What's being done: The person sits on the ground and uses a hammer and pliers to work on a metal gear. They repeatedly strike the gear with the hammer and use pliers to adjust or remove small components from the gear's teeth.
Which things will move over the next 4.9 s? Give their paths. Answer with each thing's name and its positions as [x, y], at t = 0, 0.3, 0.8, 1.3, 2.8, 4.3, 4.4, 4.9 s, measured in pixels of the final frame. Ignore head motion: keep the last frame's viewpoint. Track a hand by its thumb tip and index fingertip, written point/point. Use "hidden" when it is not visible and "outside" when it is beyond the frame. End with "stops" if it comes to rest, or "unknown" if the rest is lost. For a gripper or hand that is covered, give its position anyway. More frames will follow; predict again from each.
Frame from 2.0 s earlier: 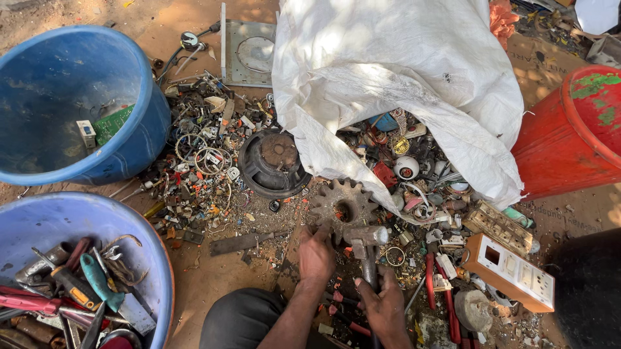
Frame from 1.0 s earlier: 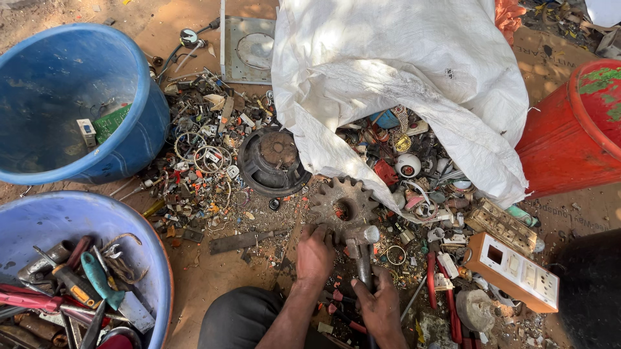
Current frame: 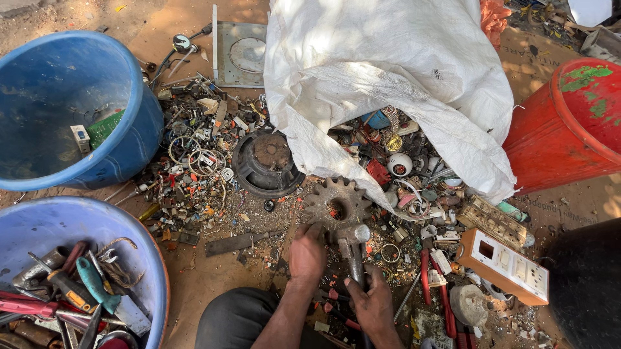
metal hammer: [355, 261] [354, 259] [352, 245] [355, 246] [357, 251] [348, 265] stops
left hand: [315, 230]/[321, 221] [319, 234]/[317, 223] [322, 232]/[321, 227] [320, 231]/[318, 219] [322, 233]/[321, 222] outside outside outside
right hand: [348, 282]/[359, 269] [347, 280]/[358, 267] [346, 262]/[357, 243] [348, 264]/[356, 247] [349, 264]/[356, 246] outside outside outside

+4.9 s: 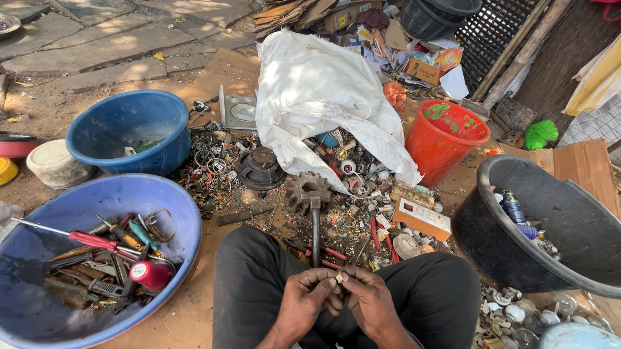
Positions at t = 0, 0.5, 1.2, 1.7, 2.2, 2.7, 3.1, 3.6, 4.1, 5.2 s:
small brass ring fitting: [340, 277] [338, 282] [328, 271] [308, 253] [294, 239] [281, 234] [286, 234] [309, 238] stops
left hand: [332, 279]/[341, 282] [330, 281]/[341, 285] [320, 268]/[333, 273] [301, 248]/[311, 249] [289, 237]/[298, 235] [274, 232]/[282, 231] [278, 231]/[287, 231] [301, 236]/[308, 241] [300, 234]/[307, 242] [305, 235]/[312, 240]
right hand: [346, 274]/[338, 276] [349, 281]/[341, 281] [338, 270]/[330, 278] [315, 254]/[308, 258] [299, 238]/[296, 241] [291, 232]/[285, 236] [294, 231]/[290, 237] [316, 235]/[310, 240] [317, 237]/[311, 246] [316, 241]/[310, 247]

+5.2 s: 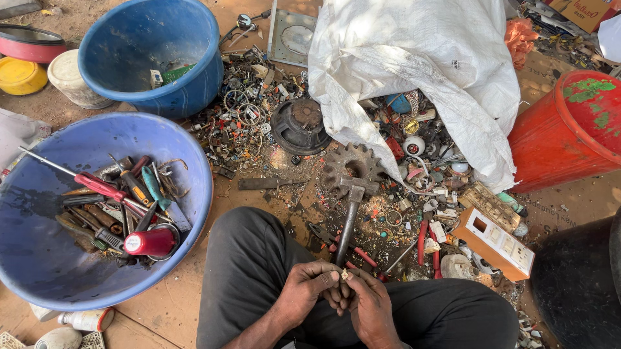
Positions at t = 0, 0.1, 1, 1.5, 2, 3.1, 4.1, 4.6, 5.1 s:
metal hammer: [350, 218] [350, 218] [350, 218] [350, 218] [350, 218] [350, 218] [350, 218] [362, 217] [367, 203]
small scrap component: hidden hidden hidden hidden hidden [388, 210] [354, 210] [336, 182] hidden
left hand: [336, 271]/[344, 280] [335, 271]/[345, 280] [315, 199]/[312, 193] [317, 201]/[313, 196] [312, 196]/[309, 193] [320, 200]/[319, 196] [345, 211]/[347, 205] [336, 177]/[341, 176] [332, 176]/[334, 176]
right hand: [351, 272]/[341, 278] [351, 272]/[341, 277] [327, 281]/[323, 286] [330, 262]/[327, 265] [380, 211]/[379, 213] [383, 212]/[382, 208] [352, 211]/[351, 207] [350, 220]/[351, 224] [351, 208]/[361, 210]

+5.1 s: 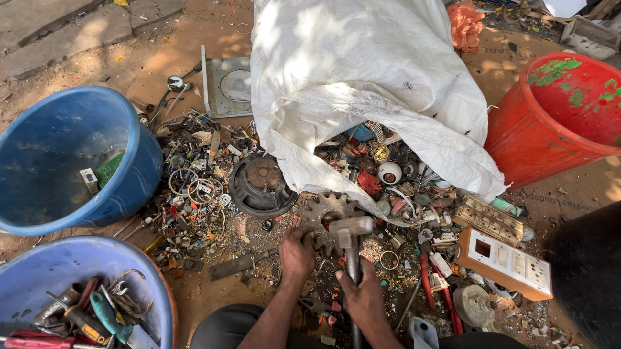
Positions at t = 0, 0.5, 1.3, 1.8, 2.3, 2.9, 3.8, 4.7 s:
metal hammer: [353, 260] [337, 254] [334, 251] [339, 250] [334, 249] [342, 244] [337, 254] [334, 250]
right hand: [337, 272]/[349, 268] [331, 272]/[347, 251] [332, 267]/[345, 245] [332, 265]/[339, 238] [335, 268]/[345, 244] [341, 263]/[353, 241] [340, 277]/[350, 249] [335, 268]/[346, 242]

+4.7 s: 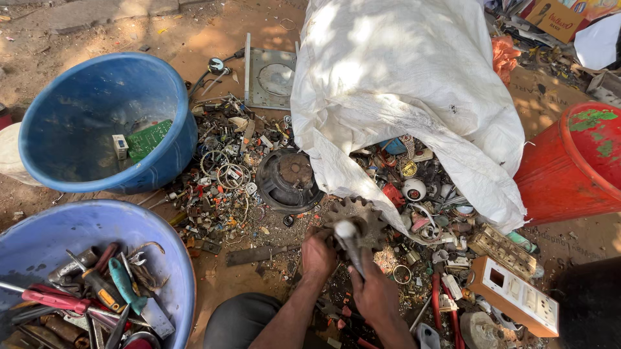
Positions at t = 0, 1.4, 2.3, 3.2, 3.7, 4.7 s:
metal hammer: [353, 252] [371, 249] [371, 260] [364, 254] [357, 249] [377, 271]
left hand: [326, 241]/[331, 231] [340, 236]/[334, 221] [336, 235]/[337, 229] [330, 240]/[336, 228] [338, 237]/[339, 227] [342, 241]/[346, 240]
right hand: [352, 270]/[365, 246] [361, 263]/[378, 242] [363, 269]/[377, 246] [359, 266]/[373, 242] [357, 266]/[368, 246] [372, 265]/[369, 267]

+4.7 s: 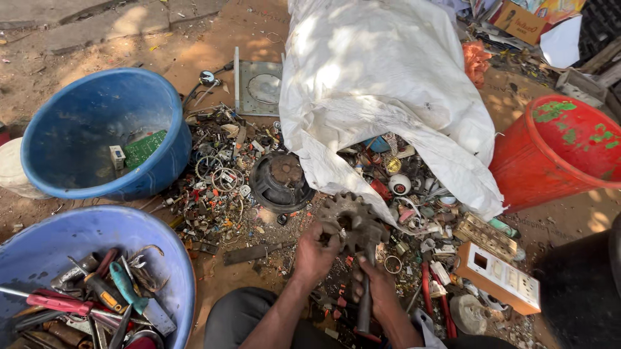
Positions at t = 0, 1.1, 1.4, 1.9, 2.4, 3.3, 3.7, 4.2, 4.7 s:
metal hammer: [367, 264] [400, 299] [400, 299] [386, 290] [381, 293] [369, 253] [358, 251] [359, 251] [365, 257]
small scrap component: [342, 233] [357, 299] [350, 293] [333, 241] [324, 236] [323, 235] hidden hidden hidden
left hand: [331, 236]/[335, 234] [352, 299]/[355, 298] [346, 287]/[347, 284] [331, 242]/[331, 236] [324, 240]/[319, 238] [323, 244]/[319, 237] [321, 242]/[317, 234] [324, 240]/[320, 234] [321, 240]/[322, 238]
right hand: [361, 258]/[359, 261] [366, 302]/[359, 296] [355, 296]/[349, 292] [379, 288]/[393, 278] [380, 283]/[376, 283] [368, 273]/[379, 246] [357, 272]/[366, 243] [359, 275]/[368, 244] [358, 279]/[370, 252]

